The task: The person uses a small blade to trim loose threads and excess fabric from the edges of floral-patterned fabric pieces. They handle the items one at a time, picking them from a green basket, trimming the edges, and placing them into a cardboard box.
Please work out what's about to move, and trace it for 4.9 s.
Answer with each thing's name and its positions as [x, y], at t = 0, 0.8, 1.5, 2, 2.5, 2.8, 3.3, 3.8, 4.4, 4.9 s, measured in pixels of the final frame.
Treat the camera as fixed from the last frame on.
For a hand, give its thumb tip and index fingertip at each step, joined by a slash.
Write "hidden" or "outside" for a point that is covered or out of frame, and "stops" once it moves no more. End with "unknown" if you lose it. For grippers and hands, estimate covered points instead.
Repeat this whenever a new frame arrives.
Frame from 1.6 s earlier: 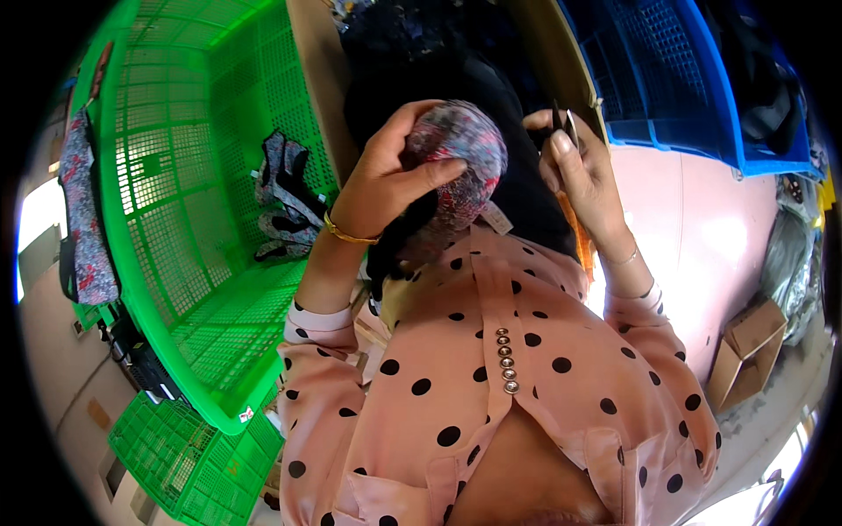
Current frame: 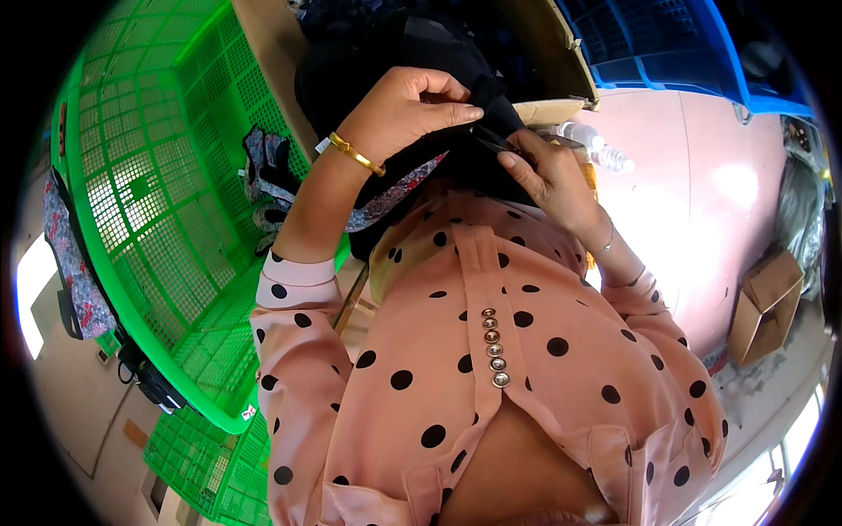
small metal thread snips: [493, 139] [496, 105] [495, 93] [494, 133] [500, 138] [497, 141] [493, 143] [468, 148] [412, 132] [427, 70]
floral fabric piece with black lining: [414, 171] [414, 146] [396, 145] [447, 212] [455, 213] [458, 212] [523, 243] [448, 225] [412, 177] [410, 119]
left hand: [475, 115]/[466, 108] [420, 63]/[407, 51] [438, 141]/[431, 124] [455, 155]/[464, 139] [456, 157]/[468, 142] [460, 167]/[472, 151] [489, 230]/[506, 202] [438, 264]/[444, 197] [417, 226]/[431, 174] [409, 114]/[388, 97]
right hand: [502, 157]/[512, 151] [497, 108]/[501, 134] [494, 109]/[501, 110] [489, 161]/[520, 131] [498, 164]/[534, 139] [501, 167]/[537, 145] [509, 182]/[472, 165] [456, 218]/[446, 198] [431, 217]/[409, 165] [419, 109]/[430, 86]

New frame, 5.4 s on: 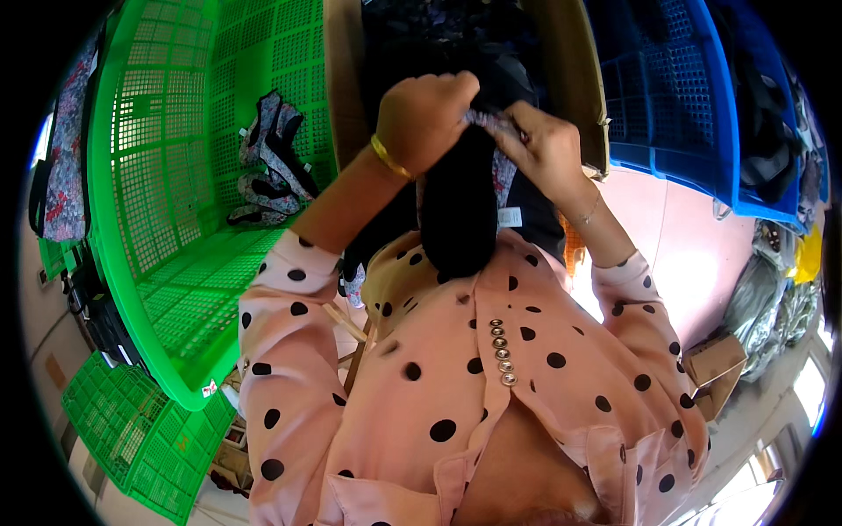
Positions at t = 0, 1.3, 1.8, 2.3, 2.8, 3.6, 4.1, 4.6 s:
small metal thread snips: [510, 125] [535, 100] [554, 141] [538, 141] [549, 100] [562, 222] [556, 223] [553, 215]
floral fabric piece with black lining: [463, 184] [476, 177] [482, 185] [482, 172] [463, 172] [486, 222] [496, 222] [487, 211]
left hand: [460, 114]/[466, 94] [487, 142]/[492, 118] [501, 138]/[495, 132] [485, 109]/[482, 104] [453, 135]/[430, 122] [452, 175]/[444, 158] [497, 163]/[481, 167] [473, 244]/[468, 223]
right hand: [491, 136]/[509, 129] [515, 107]/[519, 108] [544, 154]/[560, 153] [538, 152]/[552, 154] [529, 116]/[532, 104] [541, 233]/[537, 206] [534, 238]/[532, 213] [537, 227]/[541, 204]

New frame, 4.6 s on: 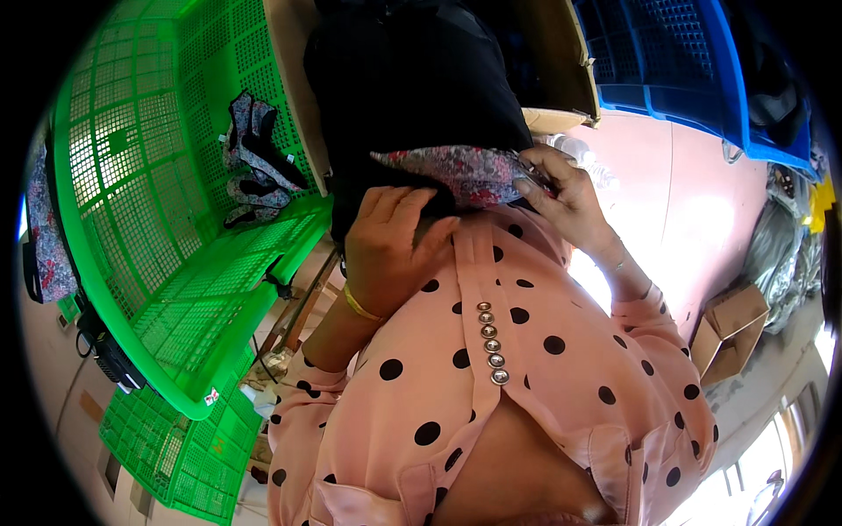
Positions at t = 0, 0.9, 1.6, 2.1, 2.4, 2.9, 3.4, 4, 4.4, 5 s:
small metal thread snips: [533, 171] [490, 182] [477, 203] [505, 164] [470, 92] [487, 139] [504, 97] [474, 56] hidden outside
floral fabric piece with black lining: [454, 178] [451, 147] [468, 222] [484, 207] [444, 120] [459, 121] [458, 124] [456, 71] hidden hidden
floral fabric piece with black lining: [263, 145] [263, 145] [263, 145] [263, 145] [263, 145] [263, 145] [263, 145] [263, 145] [260, 133] [266, 116]
left hand: [441, 215]/[431, 194] [487, 198]/[456, 173] [470, 266]/[475, 232] [465, 263]/[474, 214] [439, 131]/[435, 110] [441, 115]/[437, 97] [435, 153]/[437, 96] [411, 69]/[408, 49] [268, 148]/[257, 155] [287, 120]/[269, 120]
right hand: [516, 187]/[518, 161] [480, 185]/[495, 177] [479, 262]/[479, 218] [485, 213]/[492, 211] [454, 113]/[465, 110] [494, 159]/[479, 105] [477, 142]/[487, 119] [485, 68]/[494, 54] unknown

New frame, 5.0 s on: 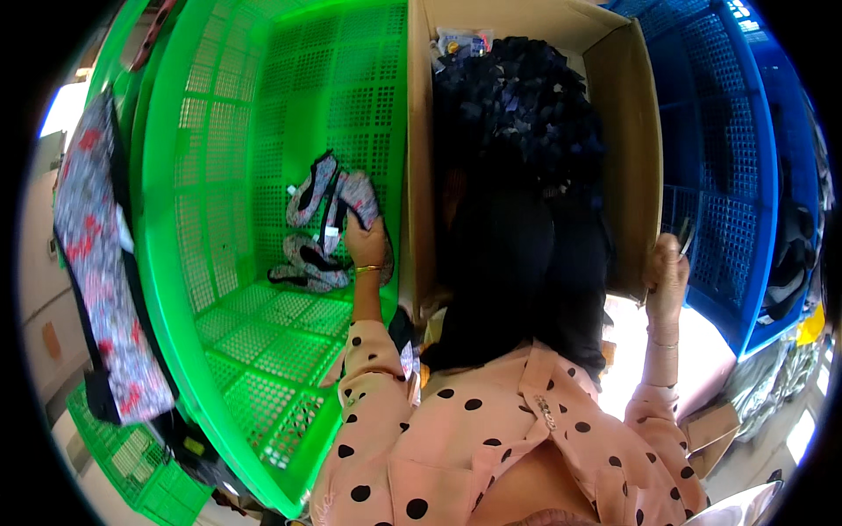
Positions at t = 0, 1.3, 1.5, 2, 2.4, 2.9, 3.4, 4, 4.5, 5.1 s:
small metal thread snips: [684, 238] [598, 334] [589, 330] [600, 324] [600, 303] [584, 339] [587, 339] [633, 380] [601, 381] [589, 397]
floral fabric piece with black lining: [359, 204] [538, 369] [535, 368] [545, 365] [564, 345] [559, 374] [563, 378] [609, 441] [565, 428] [566, 425]
left hand: [381, 219]/[360, 209] [598, 325]/[584, 323] [601, 326]/[587, 325] [598, 300]/[591, 290] [567, 351]/[569, 344] [564, 350]/[570, 335] [569, 358]/[576, 343] [582, 425]/[594, 419] [546, 439]/[566, 396] [552, 447]/[576, 414]
right hand: [669, 241]/[654, 248] [605, 344]/[603, 347] [594, 343]/[597, 347] [604, 334]/[602, 337] [602, 316]/[593, 319] [578, 356]/[599, 338] [581, 358]/[600, 340] [627, 408]/[604, 382] [574, 421]/[580, 402] [572, 446]/[571, 405]

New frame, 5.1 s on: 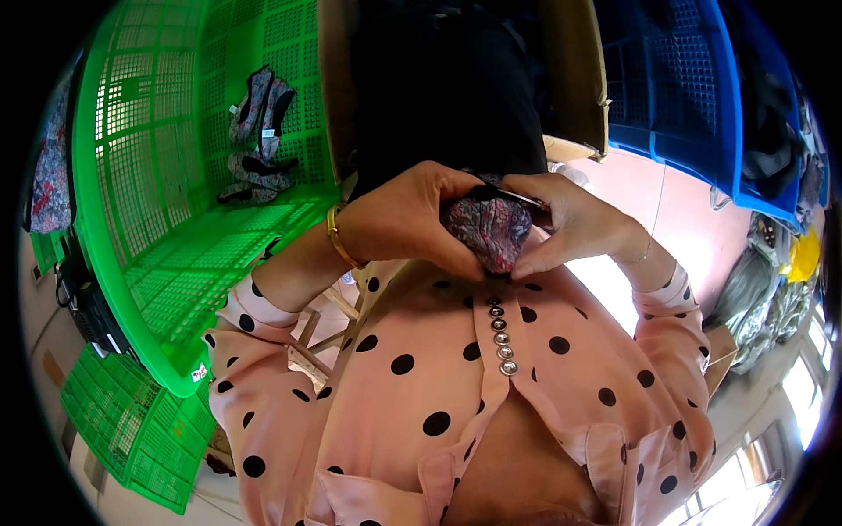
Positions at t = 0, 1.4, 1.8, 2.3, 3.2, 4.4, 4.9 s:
small metal thread snips: [520, 197] [558, 104] [542, 122] [518, 117] [545, 74] [546, 86] [543, 109]
floral fabric piece with black lining: [488, 230] [464, 131] [478, 138] [472, 141] [475, 131] [473, 142] [467, 140]
left hand: [477, 273]/[506, 223] [447, 99]/[451, 81] [507, 105]/[499, 94] [496, 97]/[488, 93] [476, 118]/[461, 69] [480, 97]/[471, 95] [430, 54]/[435, 46]
right hand: [510, 274]/[500, 217] [567, 112]/[554, 121] [536, 134]/[551, 134] [515, 130]/[538, 133] [520, 87]/[521, 81] [535, 94]/[533, 107] [534, 121]/[550, 124]

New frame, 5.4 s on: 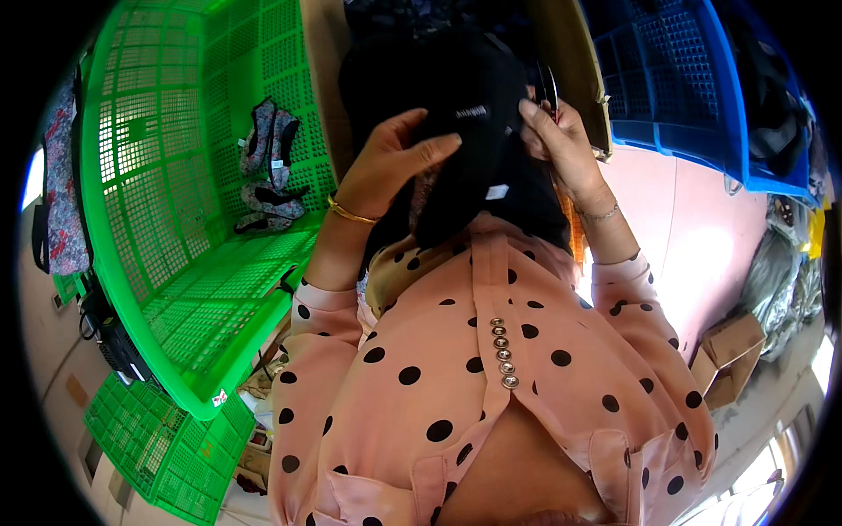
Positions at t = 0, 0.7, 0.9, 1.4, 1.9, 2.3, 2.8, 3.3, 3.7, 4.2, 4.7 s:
small metal thread snips: [549, 92] [563, 200] [556, 205] [542, 177] [508, 177] [550, 190] [540, 136] [608, 102] [524, 161] [490, 125] [538, 99]
floral fabric piece with black lining: [463, 155] [485, 202] [494, 214] [494, 207] [496, 209] [496, 195] [449, 155] [464, 161] [451, 154] stops
left hand: [446, 136]/[435, 111] [422, 213]/[411, 223] [485, 196]/[487, 174] [488, 160]/[475, 164] [490, 159]/[474, 165] [500, 197]/[493, 135] [440, 117]/[450, 96] [451, 128]/[454, 104] [436, 120]/[440, 100] [430, 120]/[422, 101] [435, 123]/[421, 99]
right hand: [522, 107]/[518, 104] [535, 216]/[528, 190] [536, 220]/[527, 198] [540, 190]/[552, 180] [515, 178]/[539, 178] [526, 209]/[526, 197] [516, 146]/[512, 151] [581, 102]/[583, 131] [531, 167]/[528, 167] [482, 141]/[494, 139] [550, 109]/[518, 135]

